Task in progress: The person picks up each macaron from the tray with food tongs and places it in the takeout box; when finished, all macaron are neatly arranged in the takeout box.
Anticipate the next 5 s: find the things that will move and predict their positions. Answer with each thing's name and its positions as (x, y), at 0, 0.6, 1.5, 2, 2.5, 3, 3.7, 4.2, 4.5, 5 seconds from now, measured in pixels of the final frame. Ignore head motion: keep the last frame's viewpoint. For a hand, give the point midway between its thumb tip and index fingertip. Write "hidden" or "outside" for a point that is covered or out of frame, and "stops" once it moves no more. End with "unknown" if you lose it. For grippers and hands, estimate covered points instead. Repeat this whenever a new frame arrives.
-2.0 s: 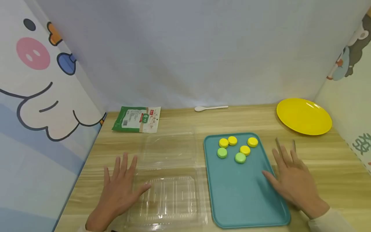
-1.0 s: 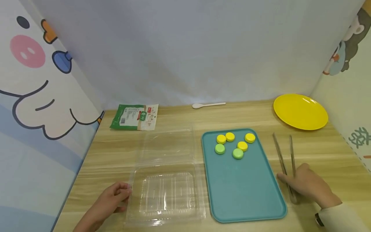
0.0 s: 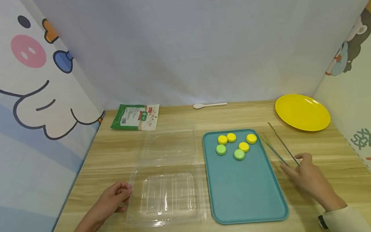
metal food tongs: (288, 157) (281, 153) (278, 158) (277, 158) (263, 154) (241, 161) (221, 176) (213, 179) (207, 177) (208, 178)
yellow macaron: (252, 139) (252, 139) (252, 139) (251, 137) (235, 135) (210, 145) (189, 169) (183, 177) (181, 175) (184, 176)
left hand: (134, 184) (135, 179) (136, 175) stops
right hand: (282, 158) (277, 157) (277, 168) (277, 167) (265, 166) (248, 171) (225, 176) (214, 179) stops

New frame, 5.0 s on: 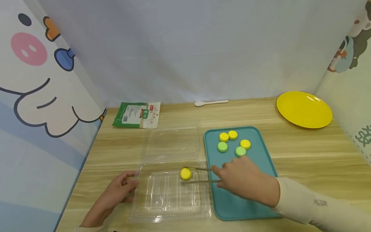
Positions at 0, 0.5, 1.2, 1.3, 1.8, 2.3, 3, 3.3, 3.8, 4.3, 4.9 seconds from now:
metal food tongs: (210, 175) (213, 175) (235, 161) (237, 160) (246, 159) (249, 159) (249, 159) (248, 159) (242, 163) (236, 169) (224, 181)
green macaron: (223, 147) (223, 147) (223, 147) (223, 147) (223, 147) (223, 147) (222, 148) (220, 146) (210, 151) (201, 159) (191, 177)
right hand: (213, 175) (215, 174) (238, 165) (240, 164) (247, 162) (248, 162) (249, 162) (248, 161) (245, 165) (239, 171) (227, 181)

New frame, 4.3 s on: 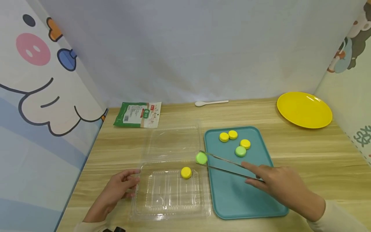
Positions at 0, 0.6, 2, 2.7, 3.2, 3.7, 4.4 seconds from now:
metal food tongs: (235, 168) (223, 180) (217, 187) (225, 169) (234, 160) (241, 159) (248, 152)
green macaron: (201, 159) (191, 176) (188, 195) stops
right hand: (238, 171) (226, 180) (218, 185) (228, 172) (236, 164) (243, 161) (248, 155)

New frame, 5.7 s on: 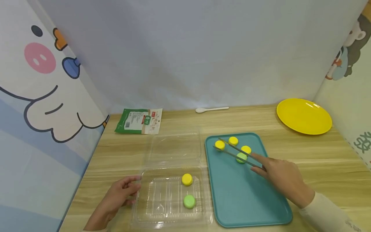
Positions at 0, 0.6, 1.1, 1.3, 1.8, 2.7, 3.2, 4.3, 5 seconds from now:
metal food tongs: (243, 157) (232, 163) (216, 172) (211, 177) (202, 182) (198, 182) (206, 171) (240, 156) (250, 154)
yellow macaron: (220, 145) (204, 150) (188, 163) (182, 170) (175, 180) stops
right hand: (243, 159) (235, 166) (225, 177) (218, 181) (210, 184) (205, 182) (215, 175) (246, 163) (252, 158)

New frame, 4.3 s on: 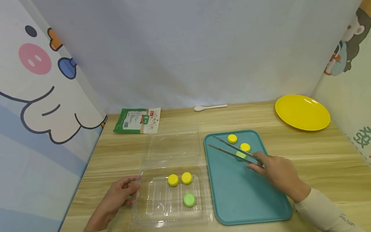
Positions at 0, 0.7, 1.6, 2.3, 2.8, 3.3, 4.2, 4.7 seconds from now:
metal food tongs: (239, 154) (250, 151) (252, 150) (251, 149) (247, 150) (242, 152) (227, 156) (214, 162)
yellow macaron: (232, 139) (232, 139) (231, 139) (228, 138) (223, 139) (216, 140) (199, 146) (186, 155)
right hand: (245, 161) (252, 156) (255, 157) (254, 157) (251, 156) (246, 157) (233, 162) (222, 167)

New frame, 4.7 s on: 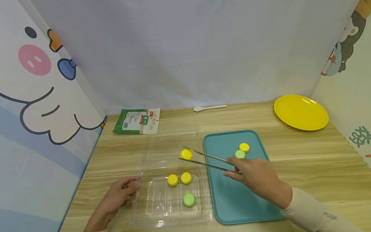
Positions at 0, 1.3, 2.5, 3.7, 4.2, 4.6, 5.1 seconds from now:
metal food tongs: (214, 162) (200, 194) (195, 181) (229, 159) (241, 157) (250, 156) (263, 156)
yellow macaron: (186, 155) (173, 197) (173, 200) stops
right hand: (221, 167) (209, 193) (206, 181) (235, 164) (246, 163) (255, 163) (267, 164)

